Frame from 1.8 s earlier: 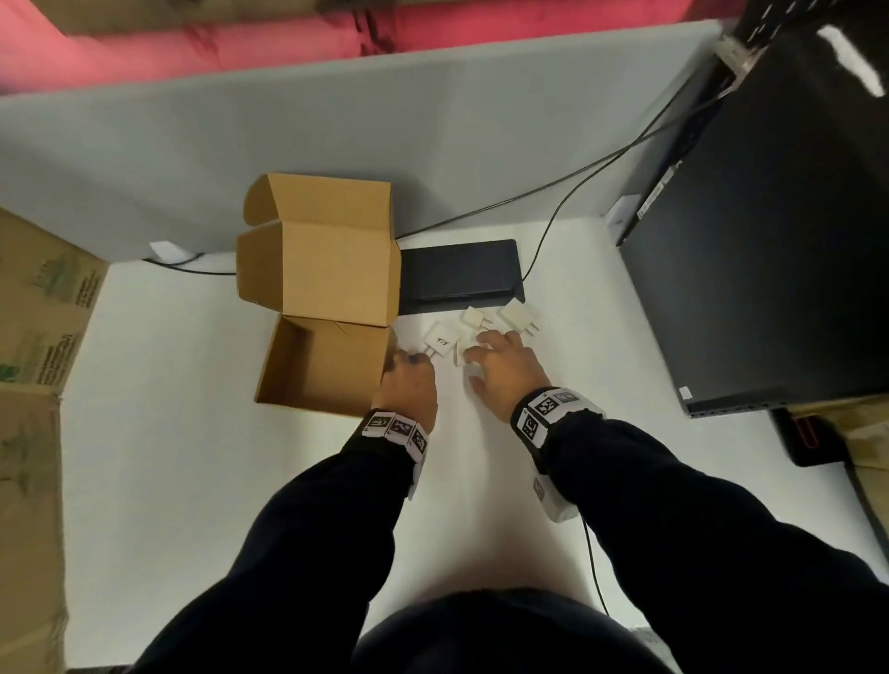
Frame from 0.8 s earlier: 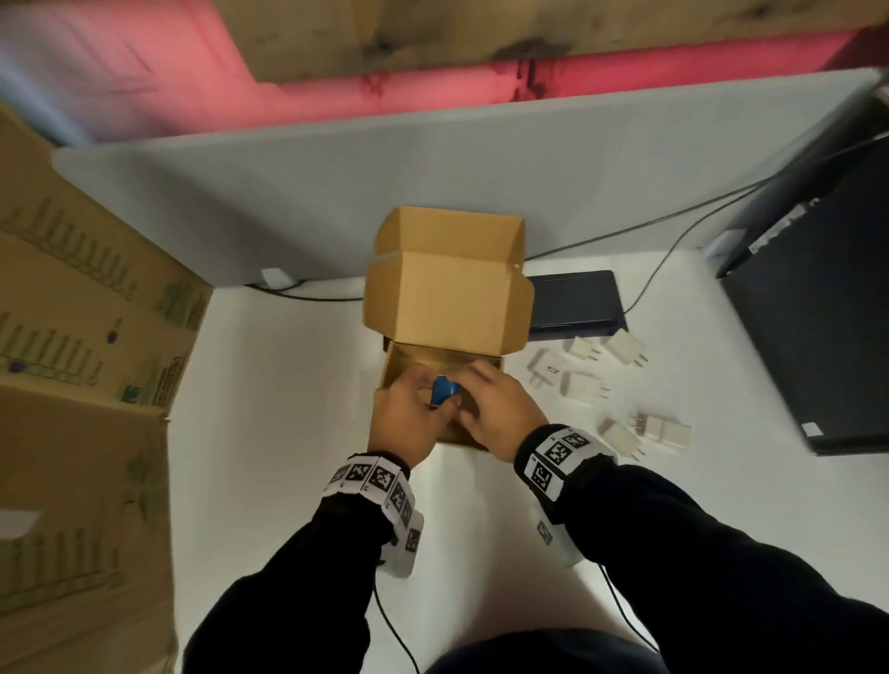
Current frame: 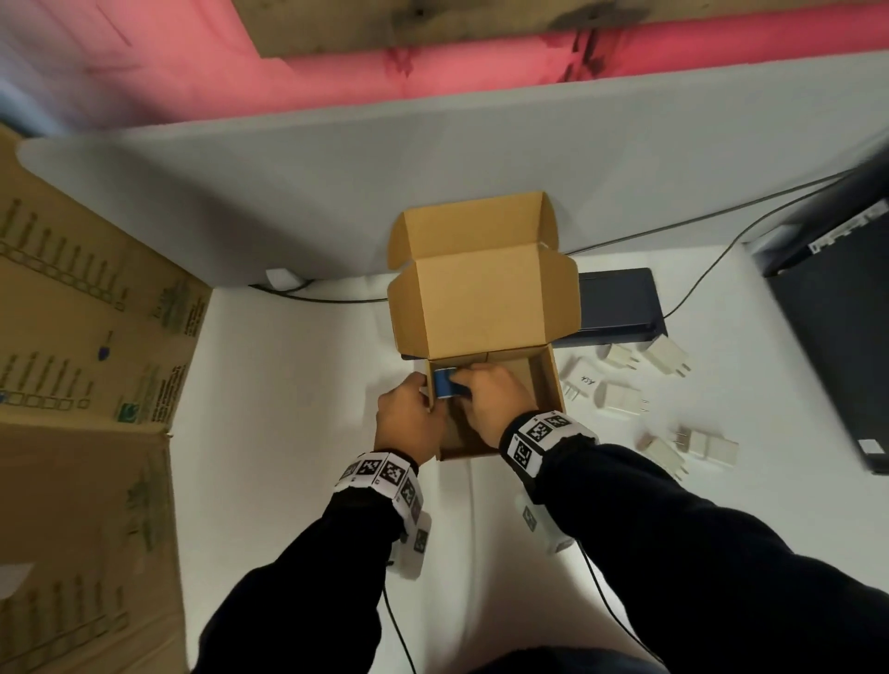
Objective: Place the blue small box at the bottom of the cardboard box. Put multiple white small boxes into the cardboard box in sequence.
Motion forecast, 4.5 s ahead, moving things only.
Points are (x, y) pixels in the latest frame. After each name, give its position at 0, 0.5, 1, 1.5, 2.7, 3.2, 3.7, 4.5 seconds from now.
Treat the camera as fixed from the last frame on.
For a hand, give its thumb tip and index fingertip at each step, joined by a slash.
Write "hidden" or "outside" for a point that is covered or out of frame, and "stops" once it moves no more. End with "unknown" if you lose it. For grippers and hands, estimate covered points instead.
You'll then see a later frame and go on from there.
cardboard box: (482, 333) (491, 334) (498, 336) (497, 334) (501, 332) (502, 331) (505, 330) (515, 335)
small blue charger block: (446, 382) (456, 379) (463, 380) (468, 381) (465, 380) (470, 379) (472, 378) (481, 382)
white charger block with black lettering: (582, 379) (582, 379) (588, 370) (533, 378) (508, 380) stops
white charger block: (665, 356) (665, 356) (665, 356) (665, 356) hidden (654, 324) (531, 380) (535, 374)
left hand: (441, 396)/(438, 390) (473, 383)/(445, 381) (471, 385)/(452, 381) (464, 384)/(452, 376) (487, 377)/(453, 375) (500, 379)/(457, 374) (501, 380)/(460, 377) (486, 382)/(451, 379)
right hand: (460, 397)/(449, 383) (608, 389)/(605, 372) (593, 383)/(590, 383) (535, 403)/(535, 382) (649, 364)/(641, 334) (646, 340)/(662, 306) (527, 386)/(530, 386) (634, 411)/(628, 385)

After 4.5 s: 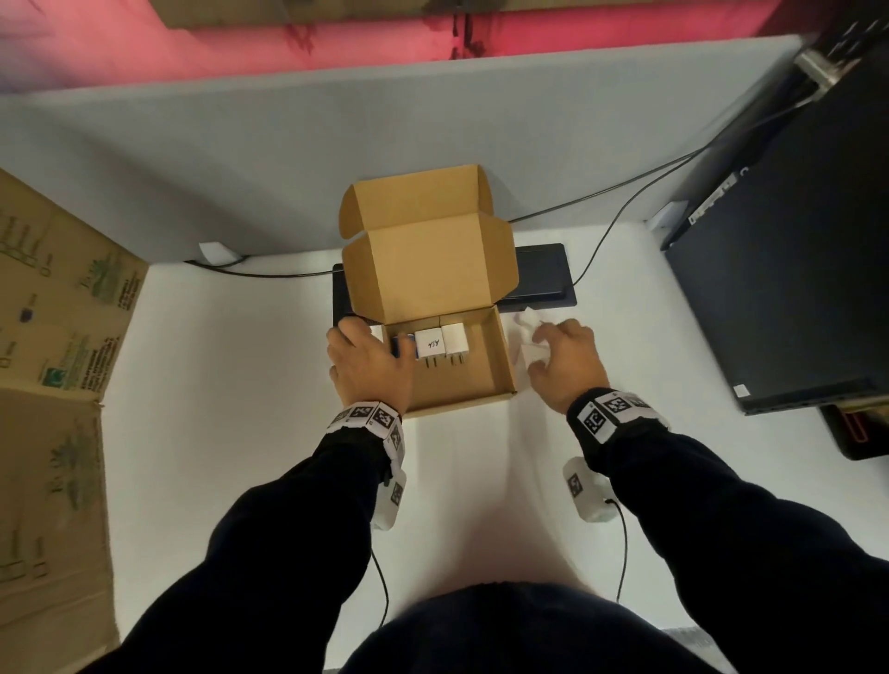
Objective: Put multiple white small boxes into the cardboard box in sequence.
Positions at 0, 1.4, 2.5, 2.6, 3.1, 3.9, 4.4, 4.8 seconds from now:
white charger block: (536, 354) hidden (478, 331) stops
white charger block: (606, 393) (606, 393) (588, 390) (593, 404) (471, 352) (423, 386) (440, 388) (434, 379)
white charger block: (561, 397) (561, 397) (561, 397) (561, 397) (561, 397) (561, 397) (561, 397) (556, 363)
left hand: (403, 339)/(371, 338) (463, 368)/(456, 337) (439, 376)/(448, 356) (432, 378)/(437, 360) (394, 362)/(390, 359) (401, 359)/(390, 358) (452, 377)/(371, 324) (439, 379)/(378, 335)
right hand: (539, 364)/(535, 342) (461, 331)/(466, 334) (583, 408)/(585, 375) (590, 419)/(586, 391) (471, 367)/(470, 334) (431, 386)/(434, 361) (547, 399)/(560, 370) (549, 381)/(554, 354)

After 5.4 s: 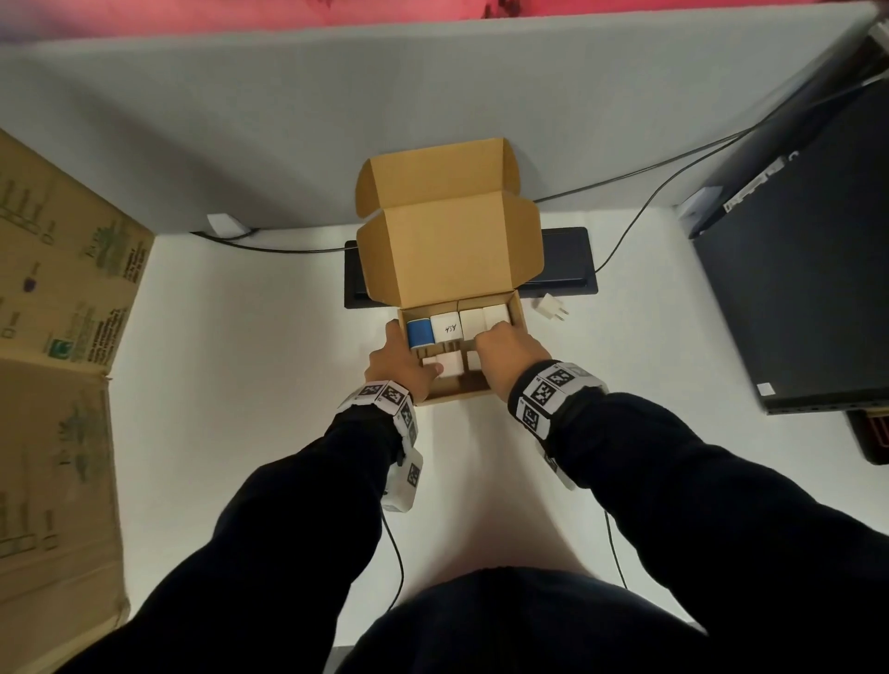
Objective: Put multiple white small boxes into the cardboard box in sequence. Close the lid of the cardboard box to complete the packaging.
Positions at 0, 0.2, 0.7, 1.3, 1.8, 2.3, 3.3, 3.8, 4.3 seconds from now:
cardboard box: (451, 281) (450, 279) (451, 277) (451, 277) (455, 281) (456, 282) (480, 362) (477, 383) (474, 369)
smaller white charger block: (550, 306) (550, 306) (544, 304) (524, 326) (438, 376) (438, 393) hidden hidden hidden
left hand: (441, 366)/(407, 339) (451, 351)/(380, 316) (474, 361)/(384, 299) (465, 351)/(385, 299) (435, 354)/(392, 329) (424, 337)/(393, 310) (412, 342)/(414, 349) (442, 407)/(430, 432) (434, 396)/(406, 354)
right hand: (492, 357)/(484, 349) (477, 359)/(469, 336) (540, 317)/(544, 289) (520, 340)/(521, 314) (462, 384)/(451, 389) (463, 360)/(449, 353) (539, 333)/(534, 353) (529, 390)/(535, 396) (534, 399)/(539, 356)

